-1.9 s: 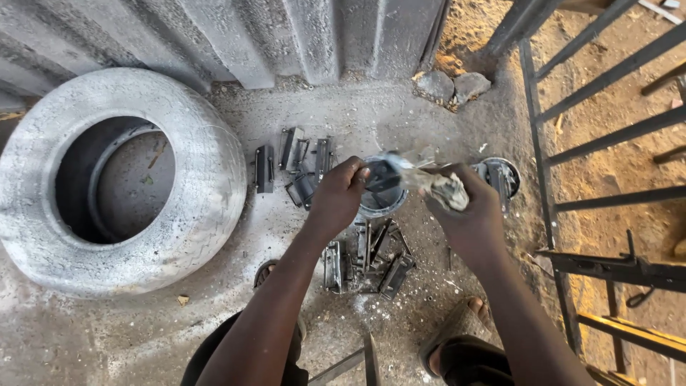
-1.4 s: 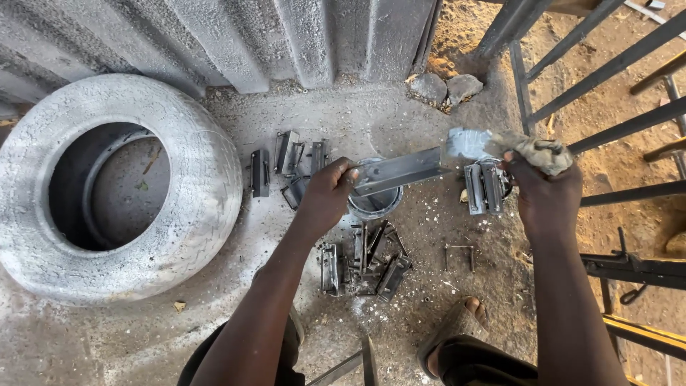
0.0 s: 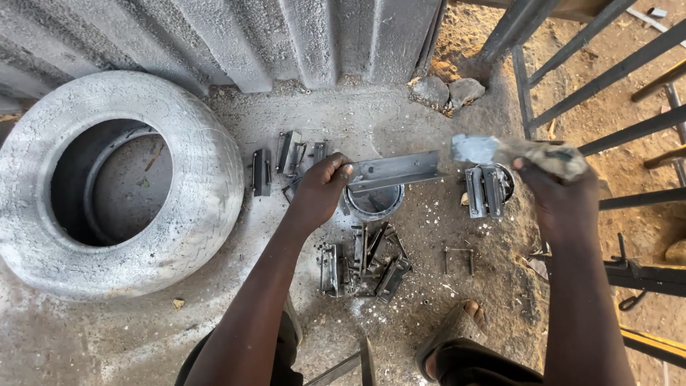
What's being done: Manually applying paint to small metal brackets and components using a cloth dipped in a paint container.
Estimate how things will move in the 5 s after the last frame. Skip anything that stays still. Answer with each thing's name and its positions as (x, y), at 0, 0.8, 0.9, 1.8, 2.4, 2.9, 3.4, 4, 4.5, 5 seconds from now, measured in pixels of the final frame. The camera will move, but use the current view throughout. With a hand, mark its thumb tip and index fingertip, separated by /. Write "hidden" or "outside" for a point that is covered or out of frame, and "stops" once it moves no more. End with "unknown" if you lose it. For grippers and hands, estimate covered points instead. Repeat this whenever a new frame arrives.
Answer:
paintbrush with cloth-wrapped handle: (514, 153) (481, 158) (457, 163) (457, 159) (455, 161) (473, 157) (516, 145) (520, 151) (504, 167) (525, 156)
long metal angle bracket with holes: (393, 170) (398, 173) (402, 177) (407, 184) (399, 173) (398, 171) (398, 168) (393, 166) (398, 170) (393, 162)
left hand: (349, 168)/(350, 181) (359, 171)/(361, 182) (357, 170)/(366, 183) (363, 171)/(370, 189) (356, 166)/(366, 180) (359, 166)/(360, 182) (355, 162)/(356, 179) (345, 161)/(347, 174) (351, 162)/(354, 177) (341, 158)/(340, 173)
right hand: (512, 165)/(524, 154) (477, 176)/(485, 160) (457, 178)/(464, 166) (463, 165)/(470, 153) (460, 174)/(466, 162) (477, 160)/(488, 156) (526, 151)/(530, 146) (526, 163)/(542, 147) (505, 182)/(518, 167) (531, 163)/(548, 151)

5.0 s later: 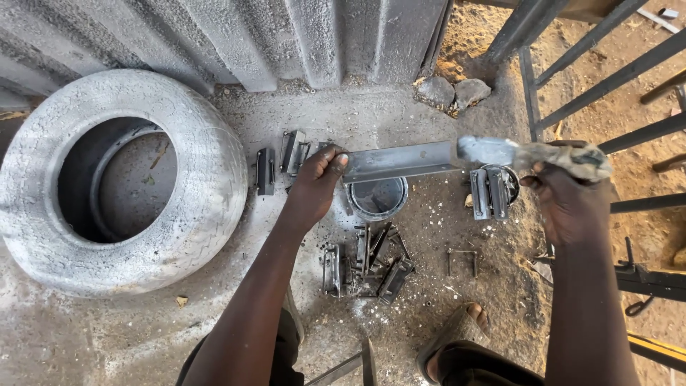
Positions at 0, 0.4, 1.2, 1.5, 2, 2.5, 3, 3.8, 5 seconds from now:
paintbrush with cloth-wrapped handle: (531, 157) (521, 161) (461, 161) (476, 159) (486, 159) (456, 176) (459, 176) (517, 135) (513, 140)
long metal angle bracket with holes: (397, 162) (393, 150) (405, 177) (405, 173) (404, 174) (408, 189) (412, 191) (387, 140) (408, 158)
left hand: (345, 157)/(344, 172) (340, 151)/(342, 166) (361, 162)/(370, 178) (359, 162)/(368, 179) (359, 162)/(368, 177) (376, 176)/(377, 190) (379, 176)/(380, 194) (351, 182)/(357, 183) (368, 189)/(373, 189)
right hand: (538, 164)/(555, 152) (528, 171)/(545, 158) (472, 169)/(482, 145) (482, 174)/(489, 155) (490, 160)/(496, 149) (455, 172)/(458, 173) (458, 170)/(462, 173) (526, 143)/(528, 136) (500, 153)/(521, 147)

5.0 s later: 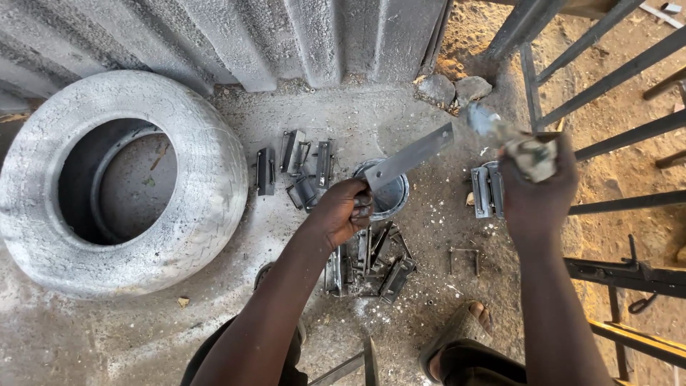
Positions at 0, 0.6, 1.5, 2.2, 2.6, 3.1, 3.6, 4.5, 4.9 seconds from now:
paintbrush with cloth-wrapped handle: (512, 139) (487, 145) (430, 166) (500, 160) (459, 184) (425, 216) (428, 217) (496, 188) (468, 179)
long metal angle bracket with holes: (407, 158) (400, 152) (366, 140) (367, 149) (357, 176) (388, 203) (389, 207) (371, 183) (365, 168)
left hand: (367, 189)/(372, 189) (363, 183)/(368, 189) (341, 167)/(350, 174) (329, 160)/(332, 176) (349, 177)/(355, 184) (381, 202)/(384, 209) (383, 209)/(379, 203) (338, 167)/(340, 165) (333, 171)/(334, 168)
right hand: (500, 153)/(521, 147) (488, 160)/(495, 143) (430, 181)/(442, 169) (498, 162)/(506, 153) (438, 199)/(446, 180) (402, 215)/(396, 208) (396, 221)/(399, 220) (509, 161)/(504, 185) (464, 183)/(470, 170)

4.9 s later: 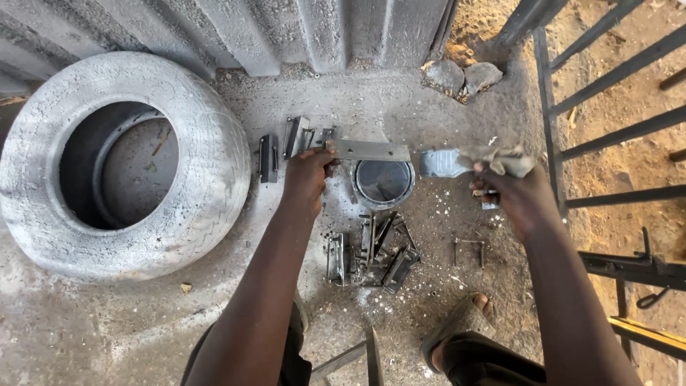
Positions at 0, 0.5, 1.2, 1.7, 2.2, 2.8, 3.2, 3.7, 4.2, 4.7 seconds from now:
paintbrush with cloth-wrapped handle: (475, 163) (392, 165) (384, 167) (412, 162) (438, 130) (430, 126) (431, 127) (465, 131) (459, 127) (435, 127)
long metal angle bracket with holes: (368, 151) (346, 116) (328, 116) (345, 121) (376, 134) (388, 134) (385, 135) (387, 135) (379, 128) (385, 132)
left hand: (335, 154)/(335, 151) (321, 128)/(319, 128) (305, 125)/(308, 125) (319, 128)/(320, 123) (333, 136)/(335, 132) (354, 138)/(361, 139) (350, 137)/(356, 137) (346, 139)/(346, 130) (337, 133)/(337, 129) (353, 135)/(357, 135)
right hand: (472, 166)/(477, 154) (393, 165)/(396, 171) (383, 168)/(386, 174) (416, 159)/(422, 163) (463, 130)/(463, 134) (447, 129)/(454, 135) (447, 127)/(452, 122) (482, 128)/(478, 129) (471, 126)/(473, 120) (447, 131)/(454, 118)

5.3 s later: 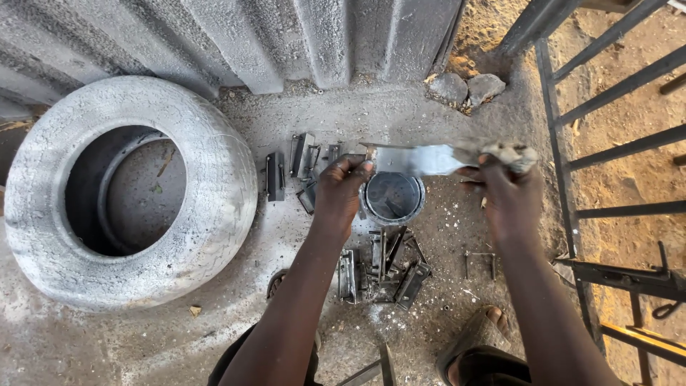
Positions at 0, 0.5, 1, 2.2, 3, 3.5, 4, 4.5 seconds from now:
paintbrush with cloth-wrapped handle: (469, 158) (473, 160) (491, 173) (477, 151) (547, 163) (495, 258) (464, 283) (474, 259)
long metal angle bracket with holes: (402, 160) (416, 198) (406, 176) (391, 155) (388, 171) (414, 161) (419, 166) (402, 173)
small metal plate with two bolts: (479, 262) (479, 262) (479, 262) (479, 262) (479, 262) (479, 262) (478, 257) (487, 233)
left hand: (368, 164)/(373, 162) (401, 187)/(402, 189) (378, 173)/(381, 175) (357, 165)/(356, 157) (355, 163)/(355, 157) (369, 162)/(372, 158) (376, 163)/(375, 158) (367, 162)/(366, 157)
right hand: (483, 163)/(491, 149) (481, 160)/(485, 148) (503, 168)/(503, 167) (489, 151)/(488, 146) (527, 166)/(538, 151) (506, 228)/(509, 231) (467, 239)/(476, 264) (486, 228)/(480, 224)

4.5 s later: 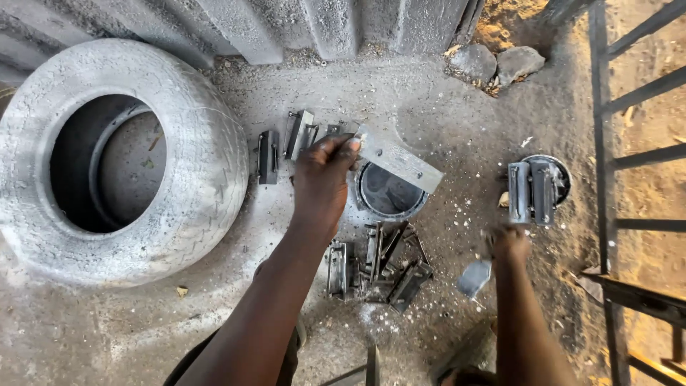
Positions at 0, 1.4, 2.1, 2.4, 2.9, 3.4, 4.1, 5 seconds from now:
paintbrush with cloth-wrapped handle: (486, 261) (467, 276) (462, 272) (464, 274) (463, 238) (498, 251) (509, 272) hidden
long metal angle bracket with holes: (399, 160) (393, 170) (396, 171) (396, 174) (414, 190) (394, 163) (389, 144) (390, 155)
small metal plate with two bolts: (504, 234) (358, 298) (350, 281) (358, 279) (380, 266) (379, 183) (366, 155) (377, 164)
left hand: (356, 145)/(357, 138) (369, 141)/(374, 140) (369, 141)/(373, 141) (369, 142)/(375, 142) (389, 158)/(394, 159) (349, 140)/(359, 140) (334, 133)/(344, 128) (343, 137)/(352, 136)
right hand: (504, 228)/(497, 222) (445, 230)/(431, 218) (435, 218)/(426, 212) (432, 223)/(423, 217) (432, 219)/(442, 211) (472, 204)/(471, 205) (460, 239)/(463, 236) (440, 247)/(448, 240)

